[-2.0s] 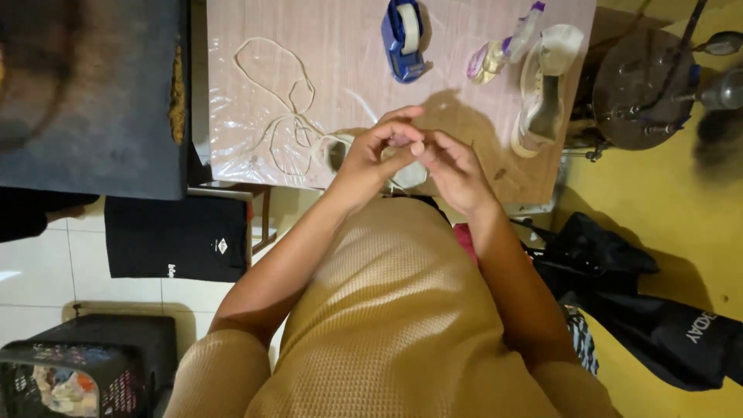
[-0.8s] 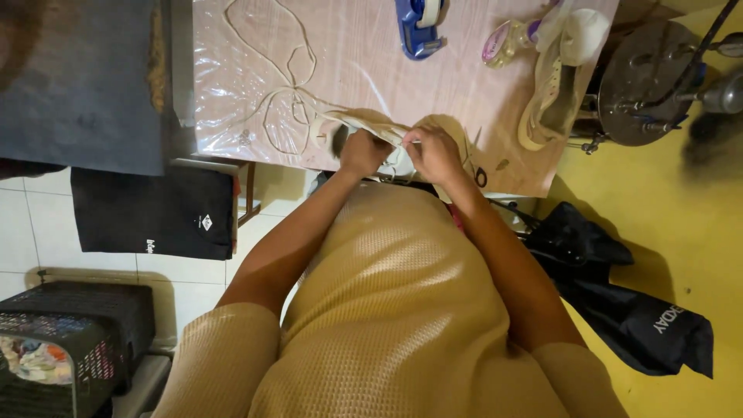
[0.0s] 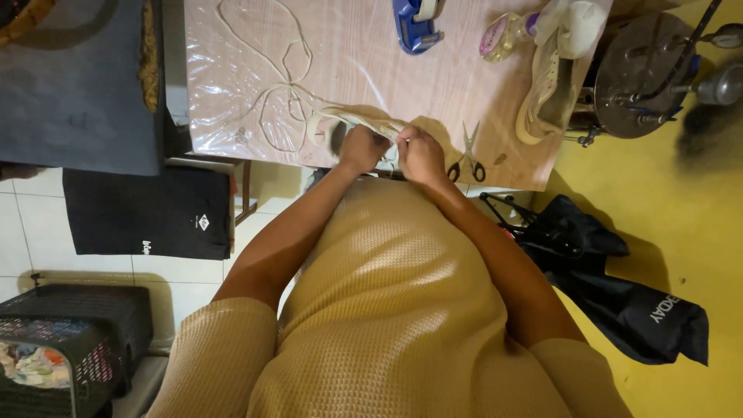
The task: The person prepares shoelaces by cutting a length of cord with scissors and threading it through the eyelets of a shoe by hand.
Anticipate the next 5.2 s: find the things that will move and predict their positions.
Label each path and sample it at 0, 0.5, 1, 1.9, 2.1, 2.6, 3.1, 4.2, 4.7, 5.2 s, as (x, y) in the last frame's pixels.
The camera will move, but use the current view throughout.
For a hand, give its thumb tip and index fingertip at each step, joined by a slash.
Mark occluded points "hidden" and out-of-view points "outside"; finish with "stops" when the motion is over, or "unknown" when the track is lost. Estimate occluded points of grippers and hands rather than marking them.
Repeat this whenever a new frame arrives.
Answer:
white sneaker: (374, 134) (373, 135) (373, 134) (372, 135) (373, 136) (372, 138) (372, 137) (366, 137) (359, 129) (375, 140)
cream shoelace: (394, 142) (393, 142) (395, 139) (395, 141) (394, 140) (392, 143) (392, 144) (193, 121) (319, 143) (431, 165)
left hand: (390, 143)/(381, 144) (389, 144)/(382, 144) (388, 142)/(382, 146) (389, 143)/(382, 150) (390, 148)/(384, 150) (390, 141)/(389, 142) (387, 142)/(381, 150) outside (297, 146)/(302, 140) (363, 113)/(359, 122)
right hand: (398, 143)/(400, 141) (402, 141)/(400, 139) (400, 141)/(396, 135) (395, 148)/(397, 136) (398, 142)/(397, 136) (402, 156)/(398, 137) (395, 165)/(397, 138) (395, 146)/(394, 143) (358, 157)/(356, 142) (483, 155)/(467, 165)

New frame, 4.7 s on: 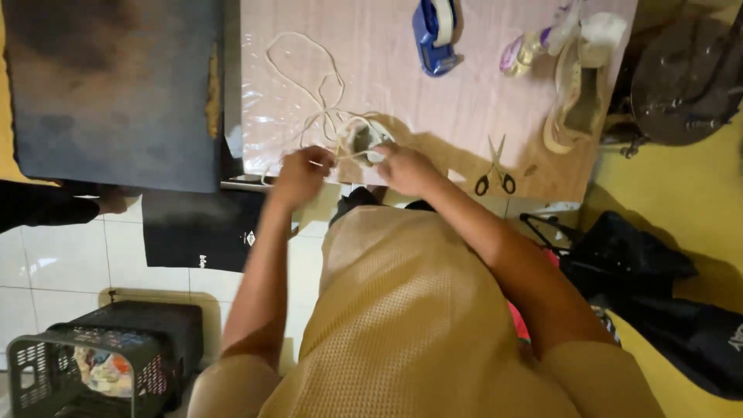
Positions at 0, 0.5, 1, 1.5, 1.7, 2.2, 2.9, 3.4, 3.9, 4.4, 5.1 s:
white sneaker: (383, 145) (399, 155) (419, 156) (414, 163) (414, 163) (414, 163) (402, 143) (400, 144) (403, 145) (401, 145) (393, 145)
cream shoelace: (345, 157) (442, 164) (503, 150) (589, 201) (498, 236) (399, 158) (417, 157) (420, 160) (415, 161) (408, 161) (436, 187)
left hand: (325, 160)/(330, 155) (385, 129)/(383, 139) (404, 115)/(421, 129) (513, 132)/(553, 160) (464, 156)/(504, 141) (361, 172)/(344, 162) (407, 157)/(404, 156) (405, 162)/(398, 161) (401, 160)/(399, 160) (390, 153)/(388, 155) (436, 215)/(429, 231)
right hand: (381, 169)/(379, 155) (491, 152)/(478, 164) (651, 130)/(609, 124) outside/(698, 46) (640, 35)/outside (448, 139)/(446, 134) (427, 155)/(433, 155) (423, 166)/(427, 153) (420, 168)/(427, 158) (424, 168)/(429, 150) (362, 143)/(375, 119)

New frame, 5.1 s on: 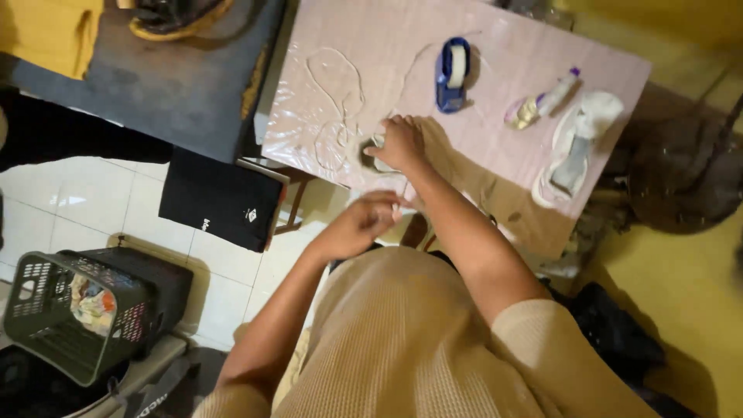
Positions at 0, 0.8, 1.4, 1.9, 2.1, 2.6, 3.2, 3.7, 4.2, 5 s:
cream shoelace: (404, 192) (424, 159) (447, 183) (376, 160) (410, 149) (406, 152) (408, 152) (408, 155) (408, 152) (401, 162)
left hand: (397, 215)/(389, 229) (380, 205)/(413, 181) (422, 163)/(437, 143) (282, 155)/(254, 136) (379, 169)/(376, 163) (409, 165)/(407, 167) (406, 169)/(402, 166) (405, 166)/(401, 161) (404, 162)/(398, 152) (360, 142)/(369, 131)
right hand: (366, 149)/(383, 132) (457, 124)/(445, 119) (468, 115)/(467, 121) (462, 114)/(461, 109) (425, 158)/(428, 155) (423, 165)/(427, 166) (420, 164)/(425, 159) (417, 164)/(424, 160) (428, 157)/(432, 154) (432, 154)/(432, 154)

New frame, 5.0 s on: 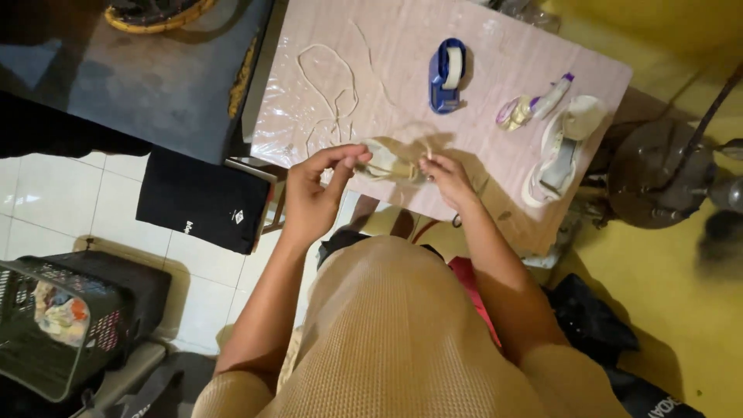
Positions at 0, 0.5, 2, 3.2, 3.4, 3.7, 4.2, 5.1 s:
cream shoelace: (395, 172) (463, 191) (407, 169) (403, 175) (407, 171) (392, 183) (401, 175) (415, 163)
left hand: (358, 157)/(369, 147) (413, 187)/(444, 183) (403, 168)/(398, 166) (396, 170)/(394, 173) (393, 174)/(393, 172) (390, 180)/(382, 179) (493, 169)/(484, 155) (397, 197)/(395, 184)
right hand: (422, 160)/(422, 159) (488, 149)/(476, 131) (415, 179)/(417, 169) (412, 177)/(422, 171) (414, 178)/(421, 174) (387, 191)/(398, 201) (385, 202)/(387, 203) (398, 184)/(402, 185)

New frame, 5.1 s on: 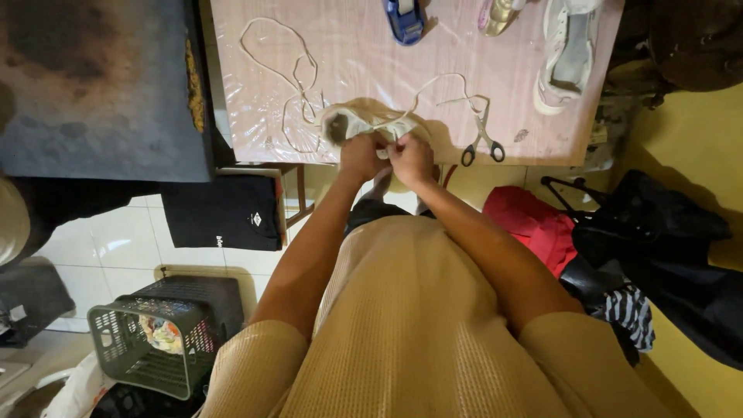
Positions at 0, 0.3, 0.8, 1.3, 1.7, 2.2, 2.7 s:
cream shoelace: (401, 116) (400, 118) (401, 125) (398, 136) (409, 148) (406, 155) (392, 132)
left hand: (392, 160)/(387, 146) (389, 150)/(387, 147) (384, 145)/(385, 151) (391, 141)/(387, 152) (382, 137)/(382, 136) (394, 138)/(387, 145) (393, 163)/(390, 149)
right hand: (390, 145)/(396, 144) (395, 145)/(402, 143) (391, 151)/(402, 144) (386, 164)/(393, 154) (435, 157)/(434, 147) (414, 162)/(415, 157) (394, 140)/(400, 138)

